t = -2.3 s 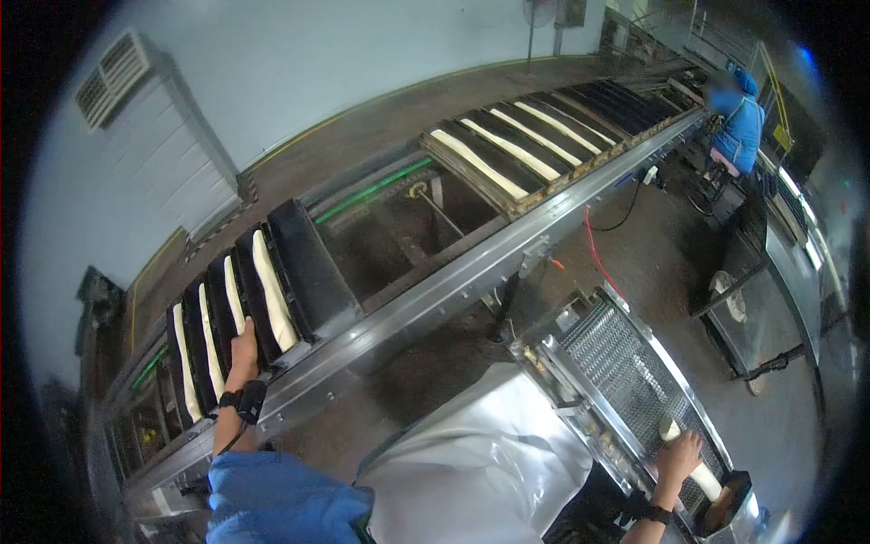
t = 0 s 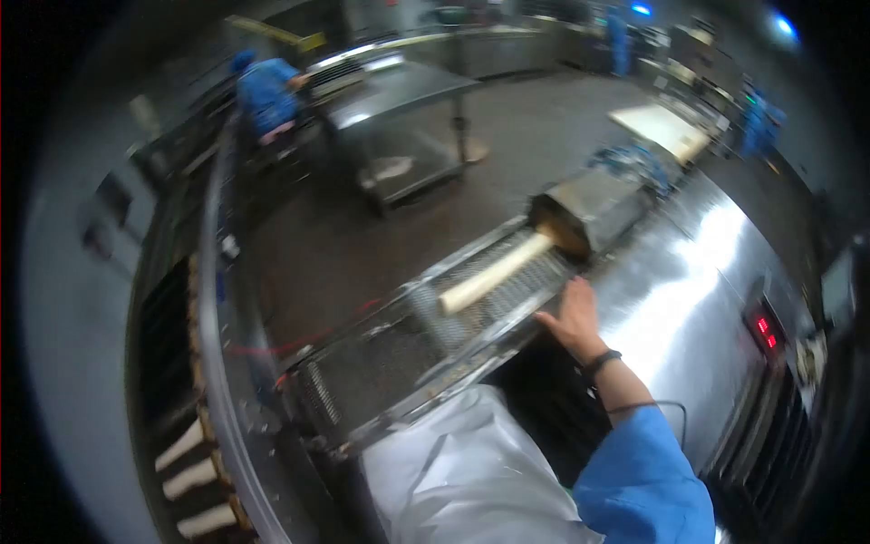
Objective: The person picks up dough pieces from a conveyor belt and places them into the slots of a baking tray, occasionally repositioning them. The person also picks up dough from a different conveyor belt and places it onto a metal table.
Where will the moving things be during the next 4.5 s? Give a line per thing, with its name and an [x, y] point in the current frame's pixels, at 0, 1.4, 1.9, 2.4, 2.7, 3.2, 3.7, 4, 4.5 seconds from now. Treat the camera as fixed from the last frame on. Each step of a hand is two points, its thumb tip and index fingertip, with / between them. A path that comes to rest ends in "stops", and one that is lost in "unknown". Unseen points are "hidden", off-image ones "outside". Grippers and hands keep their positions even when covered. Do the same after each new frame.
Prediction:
long pale dough log: [496, 272] [426, 362] outside outside outside [182, 492] outside stops
long pale dough log: hidden [522, 252] [522, 252] [522, 252] [522, 252] [522, 252] [432, 314] [414, 352] [337, 379]
left hand: [223, 536]/[211, 533] [403, 403]/[388, 389] [206, 520]/[189, 499] outside outside [219, 456]/[212, 446] [388, 362]/[366, 337] [407, 383]/[392, 357] [294, 399]/[308, 397]

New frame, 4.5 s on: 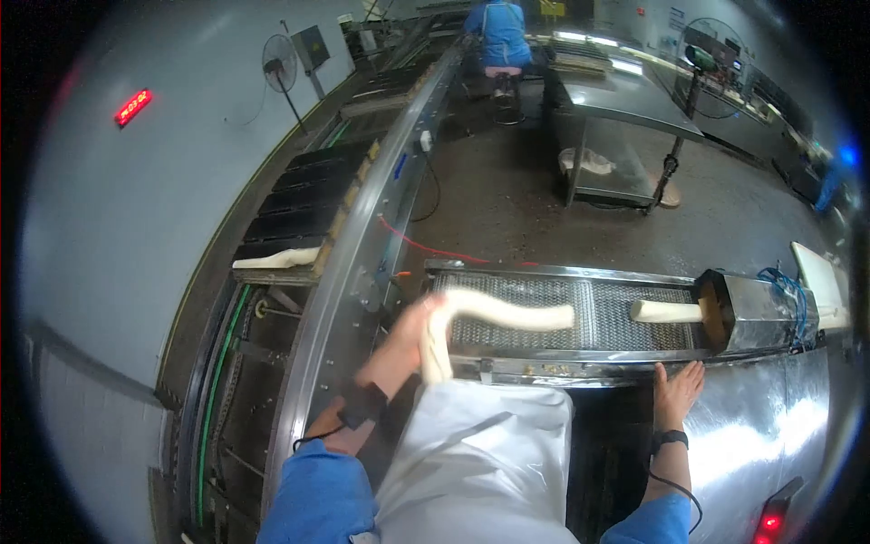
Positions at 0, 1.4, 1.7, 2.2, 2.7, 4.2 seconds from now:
long pale dough log: [472, 305] [248, 329] stops
long pale dough log: [669, 313] [623, 329] [538, 332] [270, 304] [254, 344] [258, 326]
long pale dough log: hidden hidden [688, 309] [688, 309] [688, 309] [332, 237]
left hand: [437, 295]/[448, 302] [573, 354]/[586, 325] [502, 338]/[503, 336] [279, 309]/[267, 305] [289, 319]/[275, 330] [317, 307]/[282, 300]

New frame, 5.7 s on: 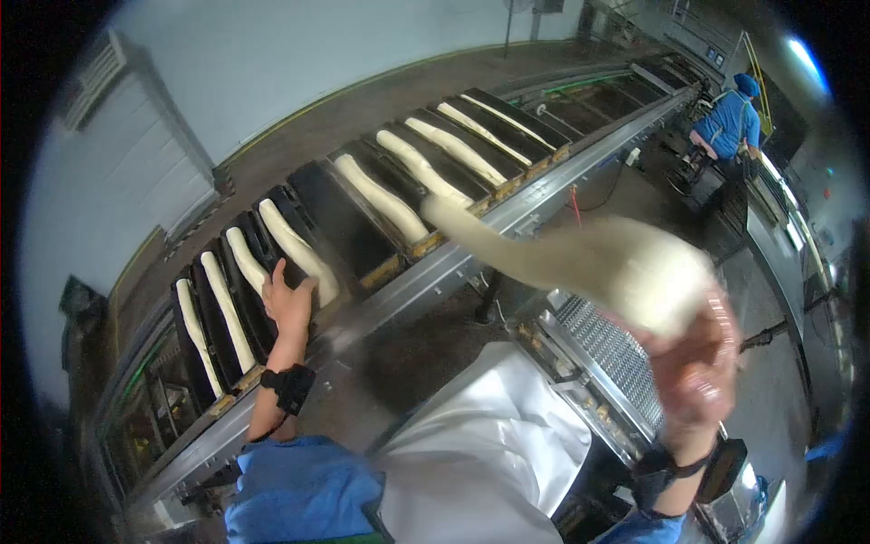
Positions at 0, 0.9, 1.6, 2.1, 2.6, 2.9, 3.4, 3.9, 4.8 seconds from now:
long pale dough log: [598, 262] [259, 290] hidden hidden hidden hidden hidden hidden hidden
long pale dough log: hidden hidden [770, 476] [770, 476] [770, 476] [770, 476] [742, 438] [722, 441] outside
left hand: [309, 279]/[281, 259] [483, 279]/[492, 258] [502, 263]/[515, 245] [504, 265]/[515, 247] [498, 260]/[510, 244] [515, 265]/[526, 244] [653, 381]/[663, 356] [619, 399]/[631, 373] [611, 514]/[633, 502]
right hand: [677, 389]/[680, 262] [630, 534]/[665, 537] [675, 498]/[699, 512] unknown

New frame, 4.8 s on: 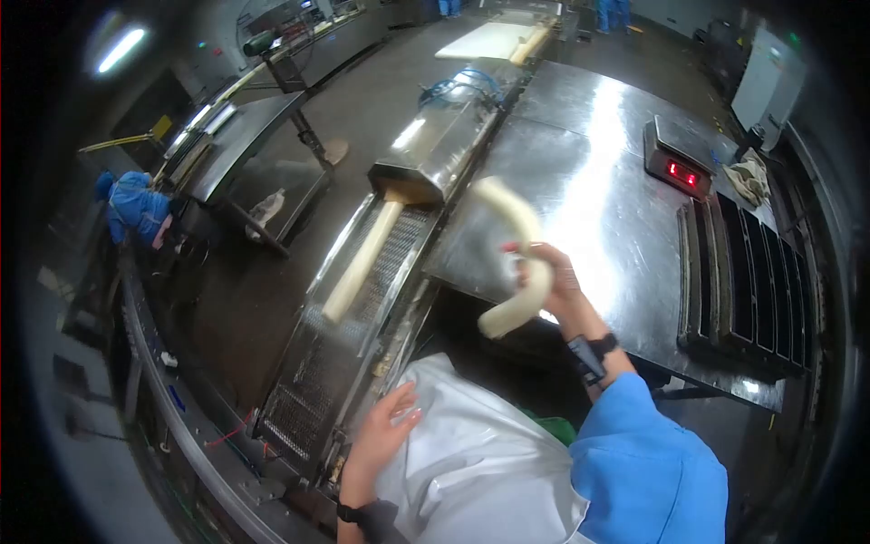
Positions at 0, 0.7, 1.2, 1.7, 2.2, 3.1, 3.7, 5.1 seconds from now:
long pale dough log: [536, 258] [612, 212] [513, 210] [518, 234] [525, 224] [530, 214] [497, 225] [173, 498]
long pale dough log: [363, 258] [363, 258] [324, 322] [301, 387] [285, 433] [518, 228] [482, 246] [201, 513]
long pale dough log: hidden hidden [389, 227] [389, 227] [389, 227] [350, 289] [346, 345] outside
left hand: [418, 414]/[407, 384] [346, 409]/[337, 393] [305, 402]/[280, 386] [320, 428]/[299, 412] [311, 463]/[309, 462] [334, 360]/[307, 341] [337, 390]/[319, 375] outside
right hand: [536, 248]/[511, 246] [598, 216]/[617, 192] [532, 237]/[515, 209] [535, 237]/[531, 229] [552, 265]/[557, 244] [567, 275]/[576, 235] [529, 299]/[527, 265] [173, 400]/[184, 385]

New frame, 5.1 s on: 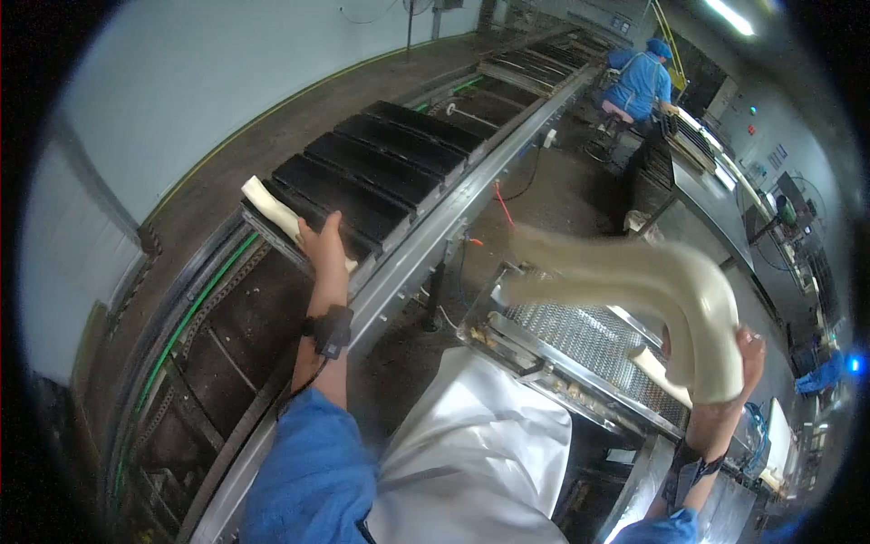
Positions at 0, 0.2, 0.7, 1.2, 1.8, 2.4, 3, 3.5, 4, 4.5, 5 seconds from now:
long pale dough log: [659, 262] [462, 166] [333, 214] [333, 214] [252, 303] [189, 435] stops
long pale dough log: [639, 295] [419, 181] [279, 245] [242, 269] [196, 375] stops
long pale dough log: [288, 220] [275, 231] [187, 416] stops
long pale dough log: [659, 374] [659, 374] [642, 362] [626, 316] [255, 320] stops
long pale dough log: hidden hidden hidden hidden hidden [679, 393] [640, 338] [282, 267] [263, 262] [254, 280] [259, 364]
left hand: [335, 213]/[300, 219] [305, 221]/[289, 231] [283, 258]/[259, 246] [275, 258]/[250, 260] [281, 294]/[267, 289] [265, 327]/[230, 327] [281, 345]/[230, 331] [297, 312]/[263, 298] [258, 265]/[253, 249] [266, 284]/[254, 259] [315, 279]/[318, 255]
right hand: [747, 339]/[723, 315] [679, 267]/[628, 154] [600, 346]/[613, 331] [638, 294]/[649, 276] [619, 299]/[616, 226] [645, 384]/[651, 355] [638, 340]/[645, 317] [581, 334]/[567, 227] [615, 373]/[612, 345] [622, 361]/[622, 346] [630, 369]/[638, 355]

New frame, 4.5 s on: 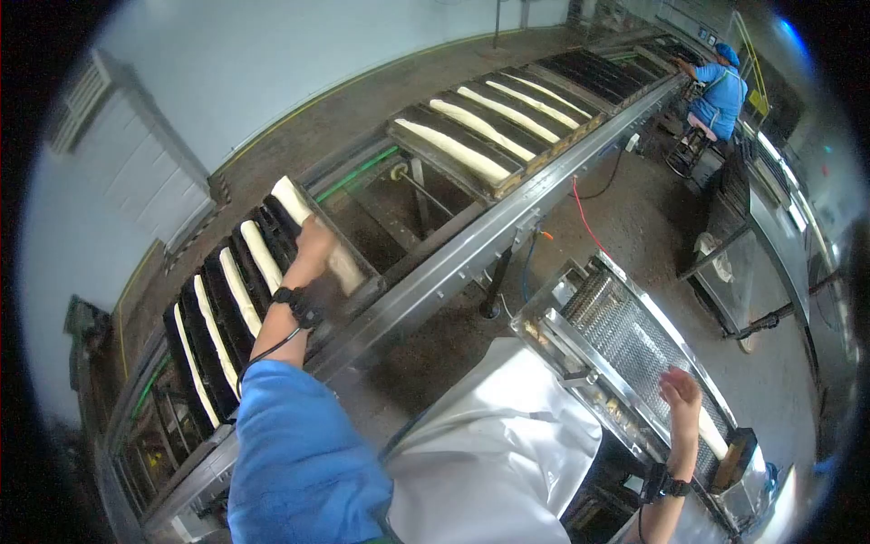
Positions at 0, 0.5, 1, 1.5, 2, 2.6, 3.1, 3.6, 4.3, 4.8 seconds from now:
long pale dough log: [315, 234] [293, 301] [293, 301] [293, 301] [293, 301] [293, 301] hidden hidden hidden hidden
long pale dough log: [710, 432] [707, 421] [710, 408] [681, 382] [628, 112] [430, 159] stops
long pale dough log: hidden hidden hidden [732, 443] [732, 443] [732, 443] [711, 411] [510, 120] [433, 165] [421, 181]
left hand: [329, 243]/[321, 218] [378, 243]/[384, 220] [483, 269]/[497, 262] [494, 262]/[504, 252] [495, 257]/[505, 249] [494, 258]/[503, 250] [495, 259]/[503, 250] [492, 260]/[501, 253] [436, 234]/[429, 201] [441, 245]/[429, 214]
right hand: [667, 386]/[671, 370] [673, 397]/[684, 383] [657, 398]/[666, 381] [631, 378]/[648, 368] [727, 158]/[722, 157] [667, 364]/[686, 333] [696, 385]/[710, 375] [761, 234]/[744, 147] [687, 423]/[709, 425] [694, 429]/[718, 422]

